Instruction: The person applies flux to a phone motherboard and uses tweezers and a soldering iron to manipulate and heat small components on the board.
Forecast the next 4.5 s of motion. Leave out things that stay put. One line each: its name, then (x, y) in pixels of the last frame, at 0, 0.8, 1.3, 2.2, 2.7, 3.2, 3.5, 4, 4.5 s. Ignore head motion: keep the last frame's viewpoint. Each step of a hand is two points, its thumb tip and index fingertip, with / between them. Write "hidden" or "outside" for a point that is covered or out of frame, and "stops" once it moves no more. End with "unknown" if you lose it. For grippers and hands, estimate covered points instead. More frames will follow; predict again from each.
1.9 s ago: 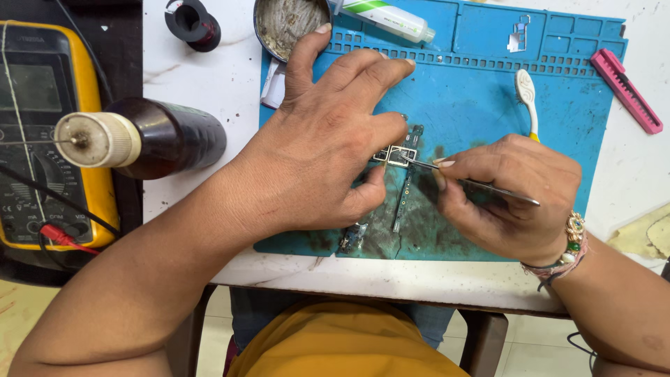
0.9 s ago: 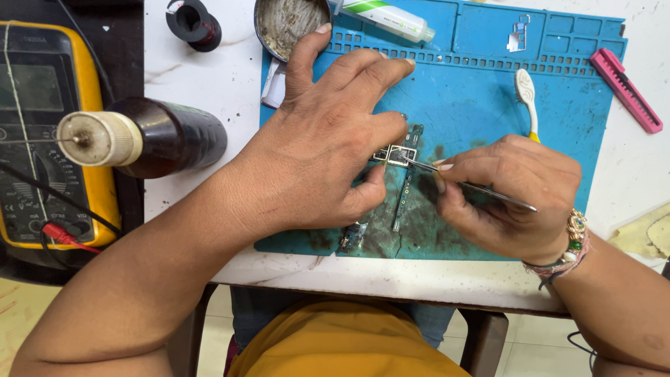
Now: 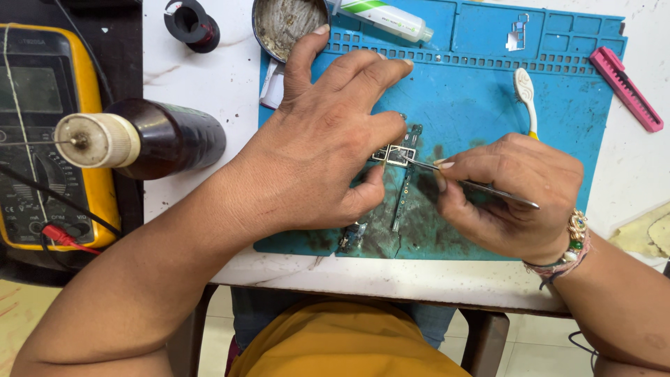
curved metal tweezers: (471, 183) (510, 155) (499, 159) (470, 180) (485, 178) (507, 156) (517, 144) (532, 137) (516, 143)
phone motherboard: (389, 156) (385, 161) (386, 161) (389, 169) (388, 170) (391, 175) stops
left hand: (374, 175)/(378, 141) (388, 183)/(366, 133) (362, 194)/(368, 120) (383, 195)/(384, 135) (391, 198)/(401, 136) (389, 141)/(395, 154) (407, 130)/(385, 127) (405, 146)/(398, 139) (412, 154)/(401, 146)
right hand: (447, 175)/(450, 169) (475, 143)/(488, 136) (466, 145)/(481, 142) (441, 173)/(452, 166) (449, 167)/(465, 158) (482, 157)/(491, 147) (478, 134)/(496, 120) (484, 140)/(493, 120) (470, 149)/(474, 141)

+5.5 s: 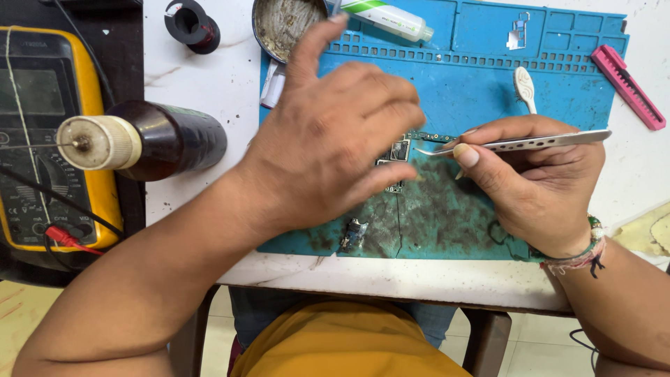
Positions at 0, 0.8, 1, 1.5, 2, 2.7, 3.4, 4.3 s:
curved metal tweezers: (515, 145) (474, 163) (486, 156) (515, 147) (489, 157) (484, 161) (485, 161) (473, 161)
phone motherboard: (394, 162) (387, 171) (388, 171) (391, 178) (393, 181) stops
left hand: (407, 181)/(415, 124) (371, 201)/(375, 127) (374, 201)/(374, 131) (398, 204)/(377, 139) (404, 205)/(382, 149) (400, 202)/(363, 174) (400, 200)/(364, 174) (398, 206)/(373, 168)
right hand: (468, 148)/(472, 139) (430, 160)/(436, 149) (438, 156)/(449, 146) (461, 141)/(474, 134) (443, 152)/(453, 143) (441, 154)/(445, 147) (440, 155)/(448, 146) (441, 160)/(444, 151)

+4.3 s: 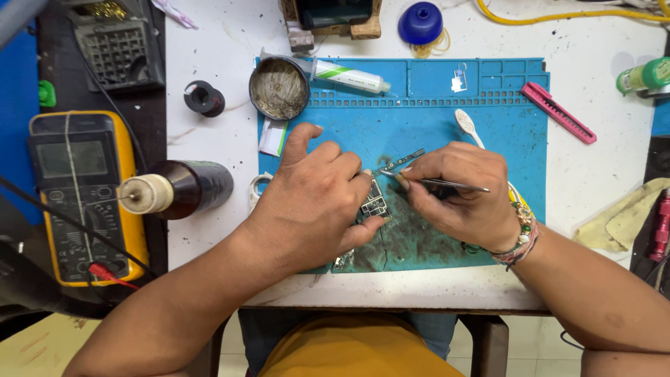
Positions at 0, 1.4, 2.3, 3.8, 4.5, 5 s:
phone motherboard: (374, 203) (382, 216) (387, 205) (386, 209) stops
left hand: (377, 225)/(353, 194) (372, 224)/(398, 162) (378, 225)/(398, 154) (372, 230)/(397, 143) stops
right hand: (411, 183)/(411, 176) (416, 186)/(422, 182) (406, 194)/(412, 187) stops

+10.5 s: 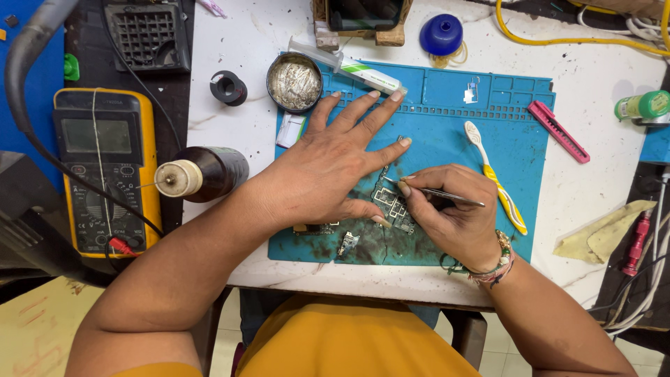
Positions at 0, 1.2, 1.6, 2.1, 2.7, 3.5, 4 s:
curved metal tweezers: (435, 193) (456, 187) (478, 179) (458, 184) (472, 173) (458, 174) (457, 175)
left hand: (376, 222)/(406, 142) (388, 195)/(391, 186) (395, 166)/(387, 163) (392, 156)/(387, 151) (395, 169)/(388, 160) (402, 172)/(386, 164) (401, 172)/(386, 164)
right hand: (407, 189)/(409, 183) (422, 187)/(429, 181) (447, 178)/(453, 164) (434, 171)/(433, 161) (451, 174)/(453, 155) (441, 174)/(440, 162) (437, 174)/(436, 163)

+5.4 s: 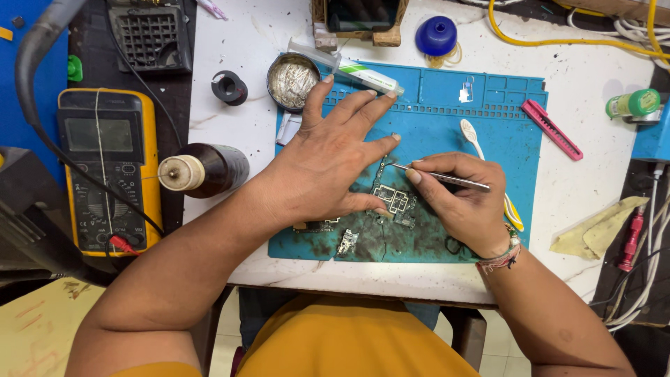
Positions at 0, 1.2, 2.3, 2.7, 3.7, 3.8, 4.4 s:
curved metal tweezers: (442, 177) (441, 174) (439, 173) (439, 174) (437, 186) stops
right hand: (415, 175)/(416, 165) (416, 172)/(417, 162) (416, 173)/(416, 163) (415, 173)/(416, 162) (408, 183)/(412, 177) stops

